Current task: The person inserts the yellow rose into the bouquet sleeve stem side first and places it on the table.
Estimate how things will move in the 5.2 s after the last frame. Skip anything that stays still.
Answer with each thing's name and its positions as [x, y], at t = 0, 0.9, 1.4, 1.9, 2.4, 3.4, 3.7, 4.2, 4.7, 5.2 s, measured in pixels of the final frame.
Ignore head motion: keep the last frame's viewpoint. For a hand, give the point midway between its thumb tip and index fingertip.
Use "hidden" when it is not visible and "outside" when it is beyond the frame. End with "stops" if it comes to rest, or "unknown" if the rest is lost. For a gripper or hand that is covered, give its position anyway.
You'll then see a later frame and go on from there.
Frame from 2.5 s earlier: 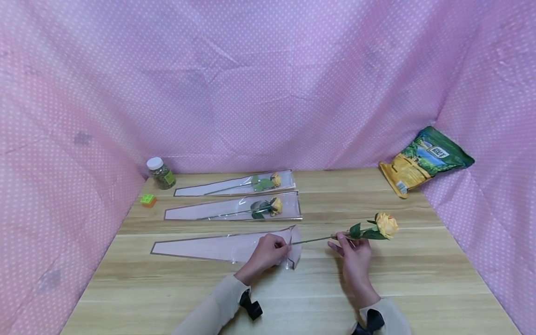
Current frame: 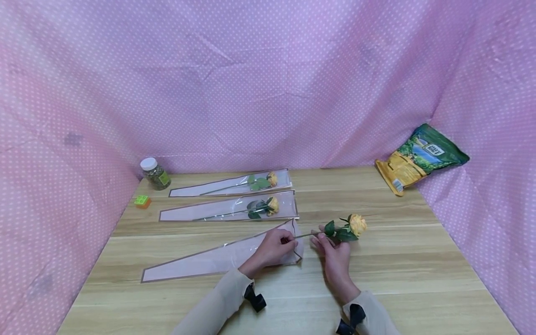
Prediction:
yellow rose: [335, 232] [335, 230] [332, 229] [325, 230] [323, 231] [319, 226] [318, 227] [315, 229] stops
clear pink bouquet sleeve: [231, 256] [233, 254] [236, 252] [239, 251] stops
left hand: [295, 248] [295, 245] [298, 245] [302, 243] [305, 243] [304, 242] [303, 243] [304, 243] [303, 241] [301, 239]
right hand: [323, 232] [328, 227] [323, 228] [317, 229] [314, 228] [335, 224] stops

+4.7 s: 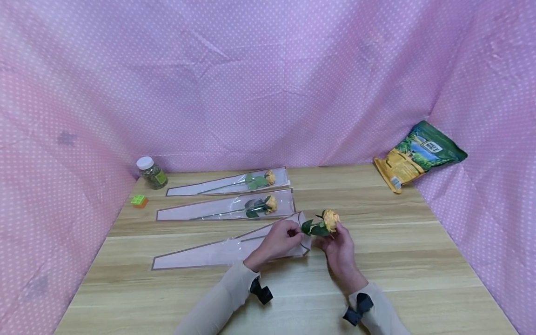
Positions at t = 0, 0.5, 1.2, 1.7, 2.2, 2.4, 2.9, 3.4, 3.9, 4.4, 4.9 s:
yellow rose: [311, 227] [309, 227] [304, 227] [301, 229] [298, 231] [296, 231] [296, 230] [294, 231] [292, 233] [289, 233] [287, 234]
left hand: [301, 240] [299, 237] [301, 237] [301, 237] [290, 228] [286, 233] [286, 238] stops
right hand: [333, 222] [335, 221] [322, 225] [319, 227] [321, 225] [322, 226] [321, 225] [318, 226] [316, 229] [316, 228] [311, 232]

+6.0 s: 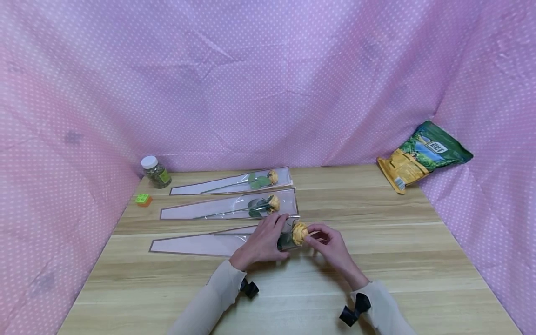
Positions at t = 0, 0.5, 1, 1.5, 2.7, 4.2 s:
right hand: [305, 236] [299, 238] [296, 238] [297, 237] [293, 239] [288, 241]

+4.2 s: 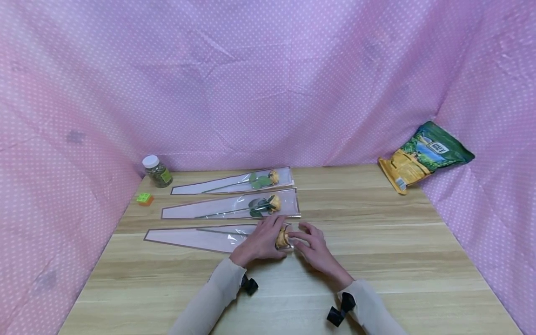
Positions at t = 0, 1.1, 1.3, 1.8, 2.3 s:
yellow rose: [276, 238] [263, 236] stops
left hand: [286, 238] [286, 236] [286, 238] [278, 237] [267, 237]

